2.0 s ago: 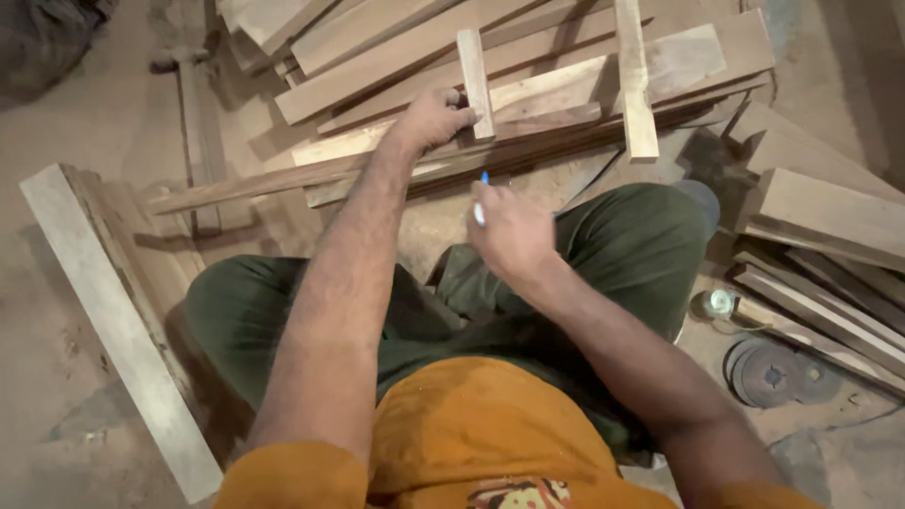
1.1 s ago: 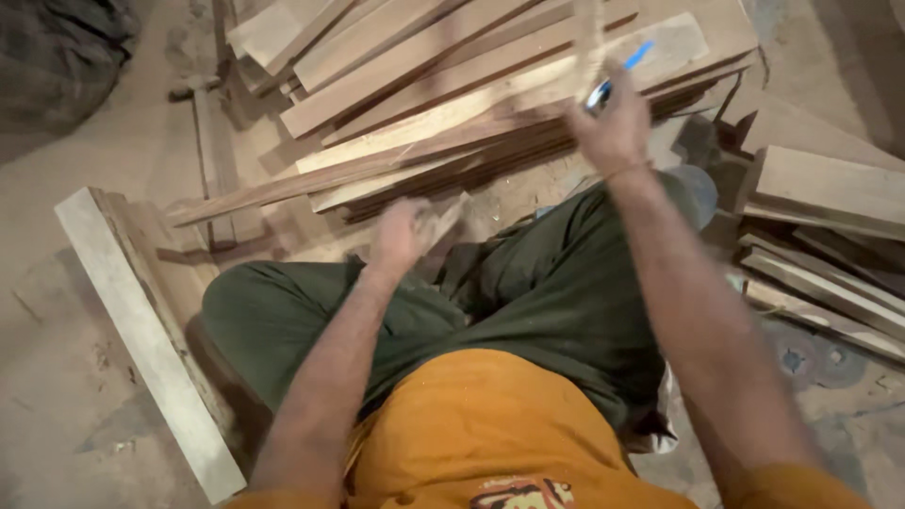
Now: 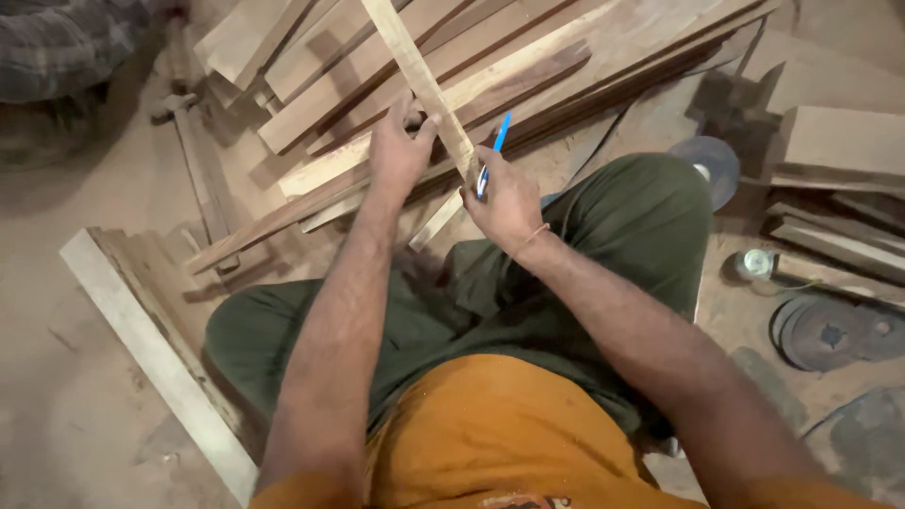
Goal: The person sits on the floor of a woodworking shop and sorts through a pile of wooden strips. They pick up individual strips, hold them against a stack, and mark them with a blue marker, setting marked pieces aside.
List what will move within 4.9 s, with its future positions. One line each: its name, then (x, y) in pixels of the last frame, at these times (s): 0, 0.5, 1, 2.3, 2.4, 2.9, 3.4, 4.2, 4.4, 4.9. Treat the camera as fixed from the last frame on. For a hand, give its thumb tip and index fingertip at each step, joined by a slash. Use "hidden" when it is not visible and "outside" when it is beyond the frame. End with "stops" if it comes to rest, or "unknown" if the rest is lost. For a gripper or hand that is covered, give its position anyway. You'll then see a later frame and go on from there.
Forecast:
blue and white marker pen: (493, 156) (492, 155) (492, 155) (495, 155) (504, 143) (454, 183) (448, 167) (445, 156) (438, 156) (504, 124)
long pale notched wooden strip: (419, 78) (418, 75) (417, 71) (424, 70) (426, 74) (435, 71) (434, 70) (430, 65) (431, 67) (424, 55)
left hand: (438, 120)/(412, 87) (438, 125)/(409, 90) (438, 123)/(410, 88) (444, 122)/(413, 83) (445, 121)/(411, 83) (452, 118)/(391, 70) (452, 119)/(392, 65) stops
right hand: (464, 191)/(475, 152) (462, 189)/(477, 148) (462, 189)/(478, 151) (460, 188)/(479, 146) (464, 188)/(486, 139) (452, 201)/(446, 169) (452, 188)/(443, 153) (440, 176)/(440, 144) (435, 162)/(435, 133) (469, 168)/(488, 131)

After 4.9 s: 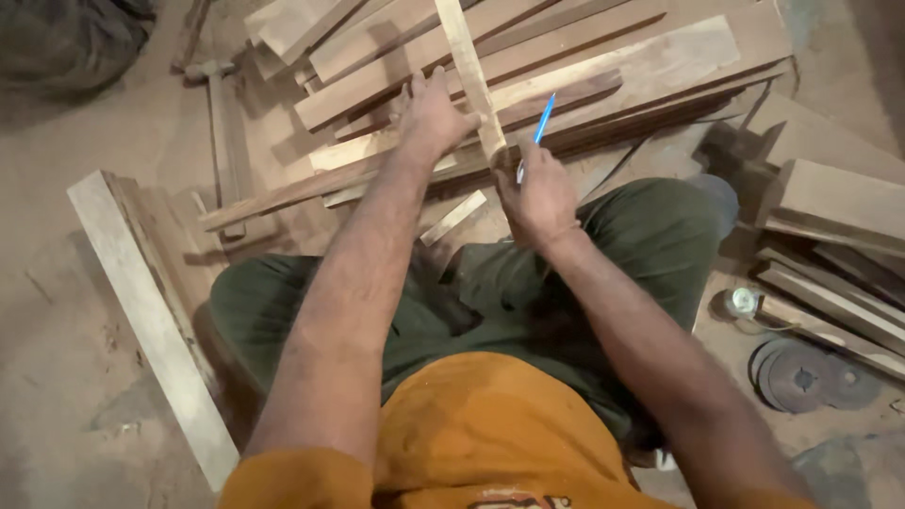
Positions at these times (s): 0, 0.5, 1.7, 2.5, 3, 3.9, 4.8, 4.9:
blue and white marker pen: (536, 137) (567, 123) (689, 93) (690, 72) (673, 88) (675, 72) (478, 173) (462, 179)
short pale wooden block: (454, 218) (456, 214) (434, 98) (443, 81) (446, 84) (446, 86) (454, 82) (455, 81)
long pale notched wooden strip: (467, 65) (537, 77) (662, 70) (648, 67) (643, 78) (643, 73) (628, 39) (628, 39)
left hand: (483, 120)/(436, 63) (450, 222)/(438, 205) (442, 127)/(438, 113) (455, 96)/(453, 92) (454, 101)/(455, 103) (452, 105)/(451, 106) (466, 99)/(464, 104) (466, 100)/(464, 104)
right hand: (496, 173)/(519, 140) (526, 143)/(551, 117) (644, 101)/(674, 85) (623, 94)/(673, 65) (616, 108)/(656, 87) (634, 72)/(680, 44) (476, 185)/(476, 157) (461, 197)/(456, 166)

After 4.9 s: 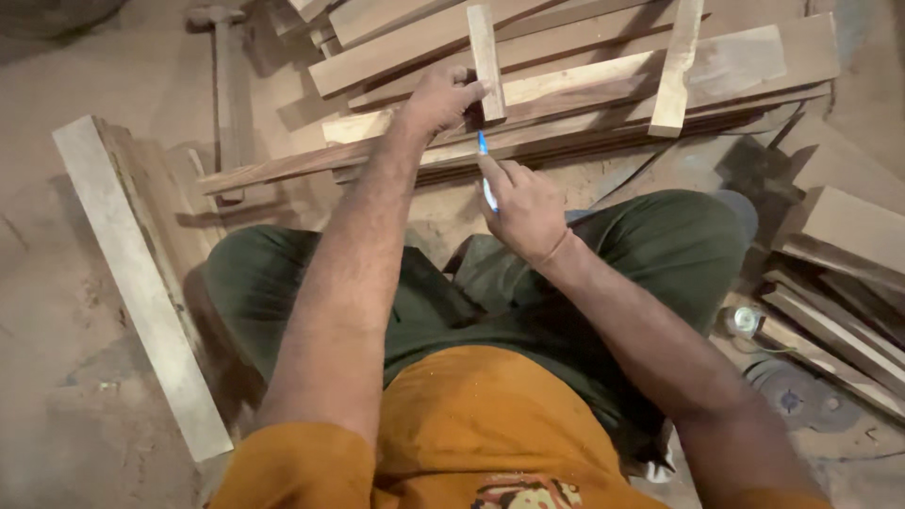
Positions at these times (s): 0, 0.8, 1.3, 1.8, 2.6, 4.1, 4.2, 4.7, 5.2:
blue and white marker pen: (486, 170) (477, 155) (484, 179) (723, 72) (756, 58) (528, 153) stops
short pale wooden block: (486, 62) (488, 63) (486, 63) (465, 145) (457, 240) stops
long pale notched wooden strip: (682, 42) (682, 42) (682, 42) (686, 33) (713, 50) (471, 63) stops
left hand: (495, 84)/(491, 88) (493, 86)/(485, 84) (495, 85)/(488, 85) (461, 170)/(450, 148) (421, 165)/(405, 142) (472, 108)/(468, 93) stops
right hand: (482, 189)/(482, 155) (476, 177)/(476, 138) (472, 186)/(480, 163) (668, 56)/(715, 32) (697, 71)/(744, 30) (488, 187)/(513, 150) stops

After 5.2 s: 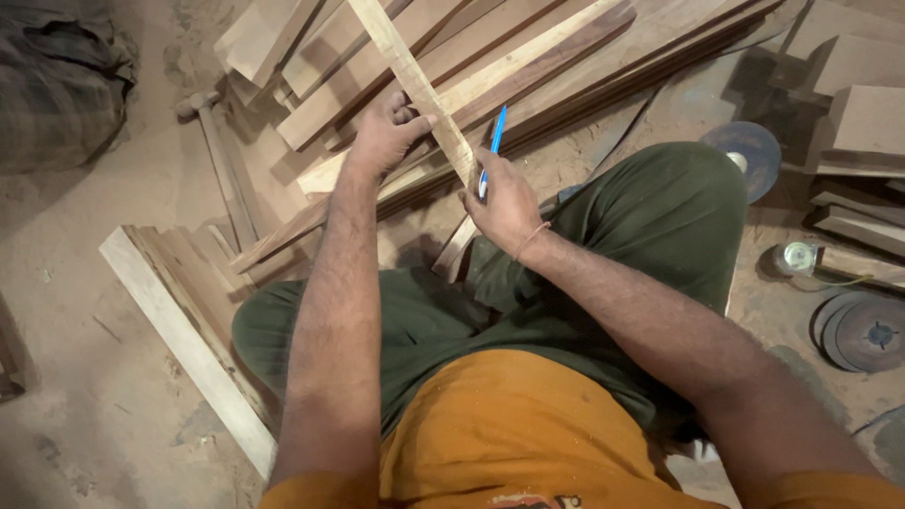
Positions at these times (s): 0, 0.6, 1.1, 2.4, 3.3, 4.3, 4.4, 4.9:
blue and white marker pen: (493, 148) (493, 148) (457, 179) (439, 163) (484, 188) (649, 9) (645, 9) (641, 9)
long pale notched wooden strip: (410, 78) (410, 75) (411, 74) (423, 73) (410, 69) (420, 97) stops
left hand: (431, 122)/(428, 103) (432, 120)/(429, 105) (434, 119)/(429, 101) (447, 113)/(442, 98) (437, 123)/(431, 107) stops
right hand: (464, 193)/(477, 151) (462, 192)/(475, 148) (459, 219)/(439, 178) (447, 187)/(437, 154) (473, 194)/(478, 181) (620, 18)/(624, 14) (616, 22)/(618, 20) (616, 24)/(618, 24)

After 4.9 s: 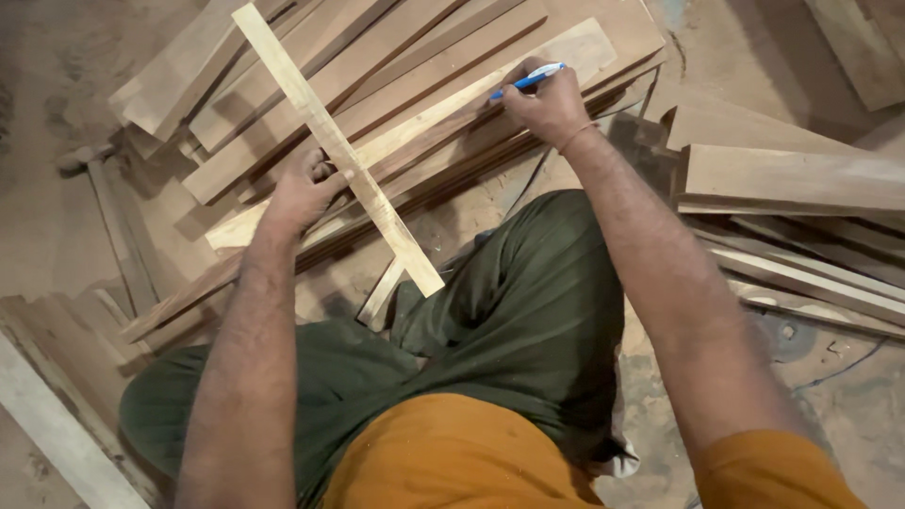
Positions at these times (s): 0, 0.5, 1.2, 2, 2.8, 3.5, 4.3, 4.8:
blue and white marker pen: (527, 81) (532, 78) (494, 102) (472, 115) (456, 124) (450, 115) (420, 150) (412, 152)
long pale notched wooden strip: (337, 148) (339, 149) (343, 155) (346, 155) (351, 159) stops
right hand: (509, 92)/(510, 91) (505, 86)/(509, 83) (474, 112)/(474, 111) (451, 123)/(450, 119) (440, 134)/(437, 132) (430, 122)/(430, 119) (408, 158)/(409, 155) (400, 157)/(403, 158)

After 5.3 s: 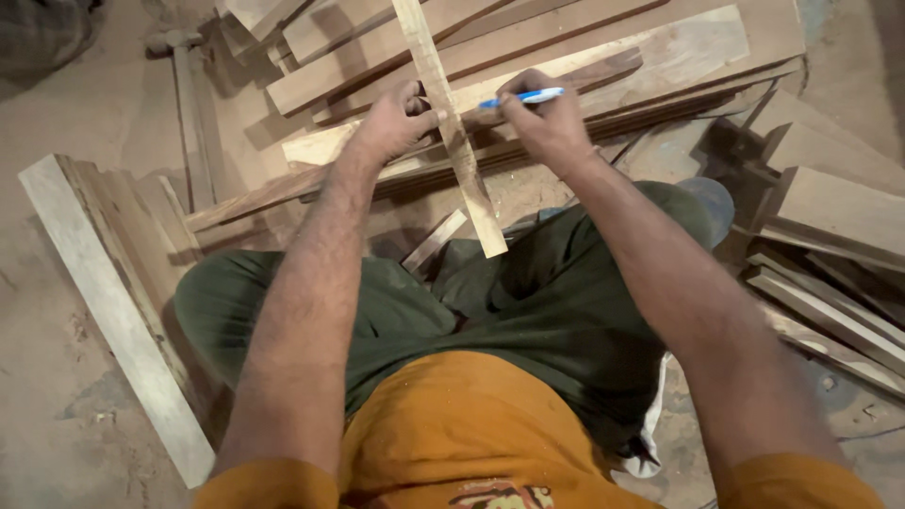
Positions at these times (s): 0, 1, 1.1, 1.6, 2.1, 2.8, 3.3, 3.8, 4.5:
blue and white marker pen: (522, 98) (563, 114) (561, 114) (550, 115) (568, 99) (522, 161) (545, 143) (671, 76) (705, 65)
short pale wooden block: (436, 240) (436, 240) (436, 240) (436, 240) (436, 240) (436, 240) (436, 240) (439, 233) (369, 124)
long pale notched wooden strip: (441, 102) (437, 104) (439, 103) (423, 104) (409, 92) (362, 136) (501, 72) (683, 36) (681, 47)
left hand: (445, 114)/(439, 98) (440, 116)/(437, 101) (440, 115)/(436, 101) (422, 102)/(416, 80) (404, 81)/(408, 67) (392, 186)/(384, 174) (425, 209)/(409, 197) (442, 243)/(428, 228) (379, 134)/(381, 113)
right hand: (502, 96)/(501, 96) (538, 112)/(539, 90) (532, 114)/(535, 92) (519, 116)/(524, 96) (556, 95)/(547, 68) (492, 169)/(497, 146) (507, 158)/(531, 124) (651, 67)/(678, 61) (655, 62)/(715, 30)

